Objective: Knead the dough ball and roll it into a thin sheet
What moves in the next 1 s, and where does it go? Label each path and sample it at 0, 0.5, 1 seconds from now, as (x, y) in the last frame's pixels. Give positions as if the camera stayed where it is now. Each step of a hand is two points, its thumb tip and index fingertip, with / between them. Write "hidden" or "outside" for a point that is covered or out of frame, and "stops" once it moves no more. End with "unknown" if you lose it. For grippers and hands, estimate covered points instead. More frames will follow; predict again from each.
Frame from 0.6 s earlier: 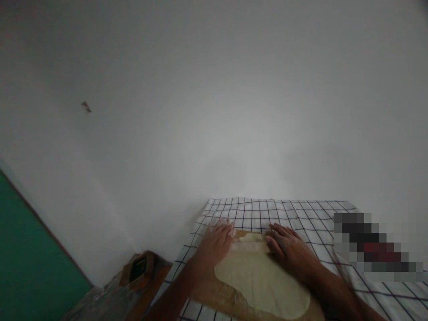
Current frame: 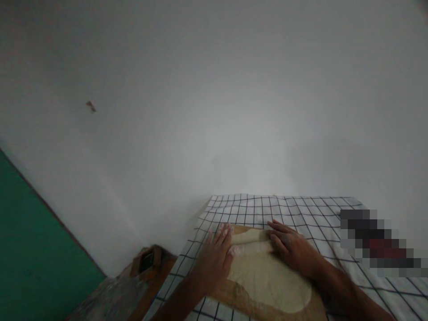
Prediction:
wooden rolling pin: (251, 249) (250, 252) (256, 228)
left hand: (231, 252)/(235, 232) (230, 264)/(235, 242) unknown
right hand: (271, 237)/(265, 233) (268, 242)/(262, 238) (280, 225)/(275, 224)

